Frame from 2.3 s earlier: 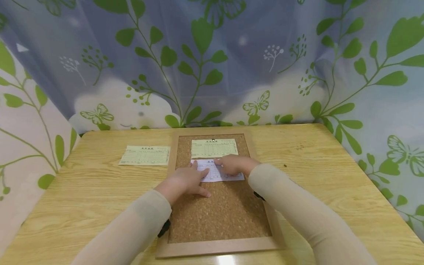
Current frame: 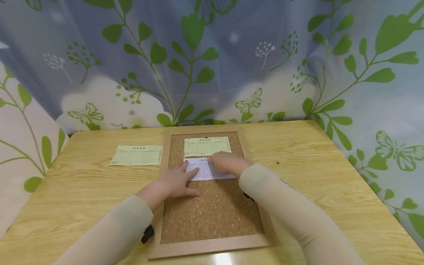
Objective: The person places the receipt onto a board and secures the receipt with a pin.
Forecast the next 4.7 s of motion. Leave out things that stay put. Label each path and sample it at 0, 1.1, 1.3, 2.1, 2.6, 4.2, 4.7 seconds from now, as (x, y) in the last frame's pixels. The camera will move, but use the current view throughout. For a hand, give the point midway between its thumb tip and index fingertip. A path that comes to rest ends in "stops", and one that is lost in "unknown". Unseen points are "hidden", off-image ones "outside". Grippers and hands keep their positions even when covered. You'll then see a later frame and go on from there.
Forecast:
left hand: (201, 178) (160, 173) (152, 173) (133, 164) (127, 161) unknown
right hand: (209, 160) (184, 161) (177, 163) (167, 163) (165, 164) stops

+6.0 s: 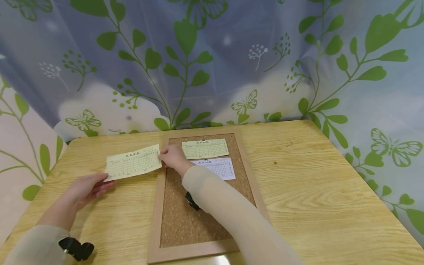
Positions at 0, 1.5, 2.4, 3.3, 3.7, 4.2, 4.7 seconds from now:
yellow paper receipt: (134, 163) (144, 167) (149, 171) (158, 174) (166, 176) (175, 178) (183, 180)
left hand: (116, 172) (123, 176) (126, 179) (134, 181) (142, 183) (151, 186) (159, 188)
right hand: (162, 156) (174, 160) (178, 165) (188, 169) (195, 171) (204, 172) (211, 173)

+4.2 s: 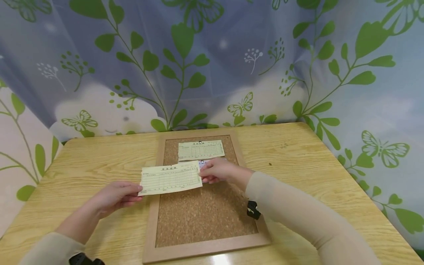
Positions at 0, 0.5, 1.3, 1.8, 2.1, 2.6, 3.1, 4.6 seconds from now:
yellow paper receipt: (171, 178) (179, 181) (190, 183) (197, 185) (200, 188) (203, 191) (205, 195) (207, 199)
left hand: (147, 187) (155, 188) (166, 191) (172, 193) (176, 195) (178, 197) (180, 202) (191, 209)
right hand: (200, 173) (207, 174) (217, 179) (223, 181) (226, 182) (229, 185) (231, 188) (232, 187)

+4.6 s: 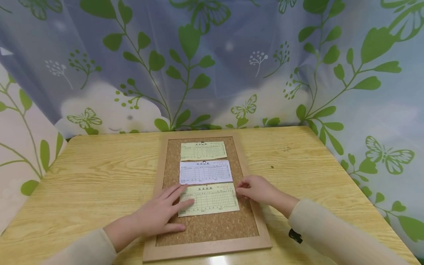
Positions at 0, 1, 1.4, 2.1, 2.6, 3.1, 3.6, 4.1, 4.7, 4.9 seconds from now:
small metal pin: (272, 167) (272, 167) (272, 167) (272, 167) (272, 167) (270, 167) (270, 169) (270, 170) (267, 170) (262, 172)
right hand: (234, 189) (225, 198) (231, 195) (263, 168) (270, 162) (267, 165) (267, 167) (267, 167) (264, 168) (260, 170)

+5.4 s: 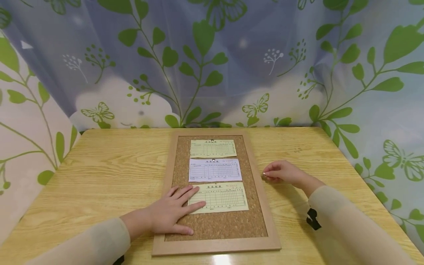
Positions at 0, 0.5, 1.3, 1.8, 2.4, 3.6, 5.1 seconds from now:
small metal pin: (263, 174) (255, 175) (239, 178) (232, 180) (223, 181) (216, 184) (217, 184)
right hand: (261, 172) (253, 173) (239, 175) (232, 177) (224, 178) (216, 180) (216, 180)

